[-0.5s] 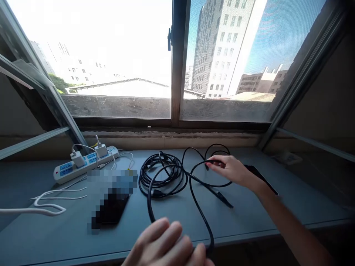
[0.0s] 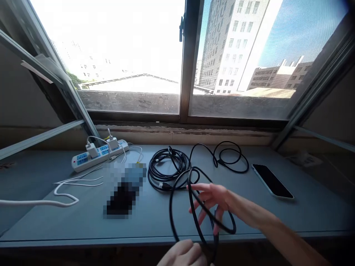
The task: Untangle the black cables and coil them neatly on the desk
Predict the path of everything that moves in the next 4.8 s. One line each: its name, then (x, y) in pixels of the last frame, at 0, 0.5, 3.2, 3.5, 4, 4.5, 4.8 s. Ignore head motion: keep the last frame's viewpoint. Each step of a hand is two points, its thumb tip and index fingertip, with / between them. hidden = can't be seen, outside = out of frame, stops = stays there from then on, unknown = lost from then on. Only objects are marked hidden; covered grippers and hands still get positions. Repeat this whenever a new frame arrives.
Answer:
thick black cable: (197, 211) (257, 179) (248, 184) (216, 206) (215, 209) stops
thin black cable: (223, 157) (223, 157) (223, 157) (223, 157) (223, 157) (216, 151) (215, 152)
coiled black cable: (169, 166) (169, 166) (169, 166) (169, 166) (169, 166) (180, 147) (175, 169)
right hand: (206, 187)/(188, 186) (264, 167)/(249, 152) (254, 190)/(243, 171) (207, 252)/(193, 218) (224, 157)/(232, 155) (209, 159)/(210, 159) (211, 160)/(213, 160)

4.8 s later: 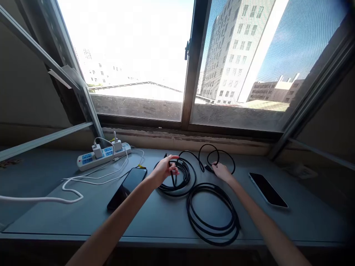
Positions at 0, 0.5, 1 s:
thin black cable: (214, 159) (202, 150) (179, 176)
left hand: (173, 155)/(180, 158) (162, 155)/(173, 160) (164, 168)/(163, 165)
right hand: (210, 167)/(212, 167) (199, 167)/(193, 164) (159, 204)/(152, 198)

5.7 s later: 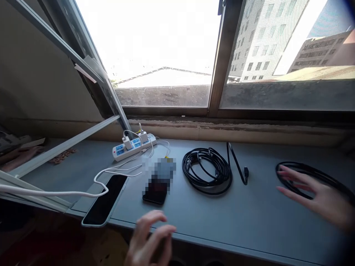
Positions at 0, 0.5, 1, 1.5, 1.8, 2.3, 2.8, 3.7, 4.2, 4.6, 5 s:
thin black cable: (232, 163) (220, 163) (265, 134) (243, 148) (237, 156) (243, 149) (243, 149) (242, 146) (242, 146) (247, 144) (248, 145)
coiled black cable: (205, 168) (205, 168) (205, 168) (205, 168) (203, 165) (207, 157) (195, 131) (209, 163) (207, 165) (210, 150) (201, 130)
left hand: (164, 231)/(174, 228) (203, 180)/(197, 167) (205, 189)/(198, 165) (220, 186)/(212, 171) (208, 192)/(207, 183) (209, 161)/(207, 167) (195, 125)/(197, 129) (220, 165)/(217, 165) (225, 175)/(215, 181) (216, 150)/(214, 159) (202, 128)/(205, 136)
right hand: (268, 185)/(267, 167) (206, 174)/(210, 178) (273, 137)/(259, 141) (229, 158)/(230, 157) (231, 175)/(225, 163) (240, 154)/(237, 155) (242, 154)/(239, 157) (240, 151)/(243, 150) (242, 151)/(243, 149) (251, 147)/(248, 144) (252, 148)/(248, 143)

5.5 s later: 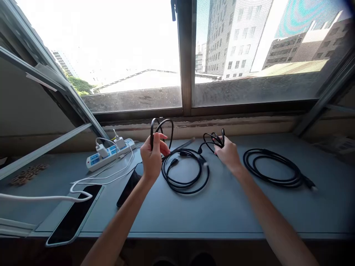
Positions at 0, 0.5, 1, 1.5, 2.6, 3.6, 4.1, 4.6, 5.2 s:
thick black cable: (273, 168) (273, 168) (273, 168) (273, 168) (237, 158) (206, 153) (193, 156) (195, 158) (225, 152)
thin black cable: (214, 141) (212, 144) (227, 139) (205, 153) (209, 182) (204, 158) (193, 159) (195, 161) (226, 154)
coiled black cable: (164, 137) (166, 111) (180, 148) (191, 179) (200, 183) (202, 160) (192, 161) (194, 163) (223, 155)
coiled black cable: (186, 171) (186, 171) (186, 171) (186, 171) (186, 171) (181, 173) (181, 164) (188, 163) (220, 155)
left hand: (158, 132)/(166, 140) (132, 80)/(152, 93) (166, 134)/(173, 139) (206, 204)/(205, 191) (195, 200)/(205, 188) (181, 192)/(181, 184) (186, 182)/(191, 183) (177, 162)/(172, 164) (217, 159)/(206, 155)
right hand: (216, 146)/(214, 141) (210, 148)/(210, 144) (229, 138)/(226, 135) (202, 168)/(199, 166) (245, 168)/(238, 160) (213, 164)/(208, 155) (195, 171)/(194, 170) (192, 181)/(196, 175) (221, 161)/(230, 162)

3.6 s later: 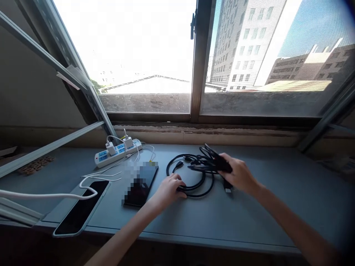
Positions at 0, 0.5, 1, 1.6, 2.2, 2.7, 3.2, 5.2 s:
thick black cable: (214, 159) (199, 161) (202, 163) (231, 160) (249, 160) (244, 162) stops
thin black cable: (211, 164) (199, 164) (201, 166) (231, 162) (251, 162) (265, 148) (252, 146) (285, 135)
coiled black cable: (209, 166) (198, 166) (200, 168) (229, 163) (248, 162) (243, 162) stops
coiled black cable: (189, 176) (189, 168) (195, 167) (226, 163) (245, 162) (241, 163) stops
left hand: (186, 196)/(186, 187) (191, 186)/(195, 187) (184, 166)/(177, 167) (223, 166)/(211, 162) (241, 185)/(244, 191) (217, 189)/(226, 198) (211, 184)/(215, 187) (207, 177)/(211, 184)
right hand: (220, 170)/(215, 161) (200, 176)/(199, 175) (197, 185)/(201, 180) (226, 169)/(235, 171) (238, 159)/(245, 157) (269, 145)/(273, 148) (242, 152)/(250, 148) (298, 115)/(288, 116)

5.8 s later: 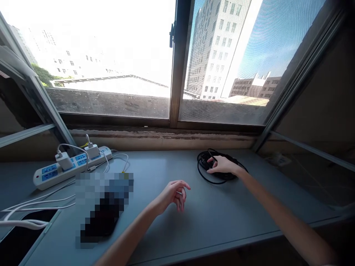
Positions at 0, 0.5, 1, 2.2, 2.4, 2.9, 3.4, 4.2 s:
thin black cable: (221, 168) (235, 143) (258, 100) (187, 154) (192, 147) (202, 136) (174, 158) (166, 163)
left hand: (185, 184)/(190, 190) (188, 187)/(192, 193) (176, 169)/(194, 188) (151, 161)/(162, 163) (148, 161)/(155, 162) (154, 164)/(155, 166) (169, 170)/(168, 172) (174, 137)/(178, 148)

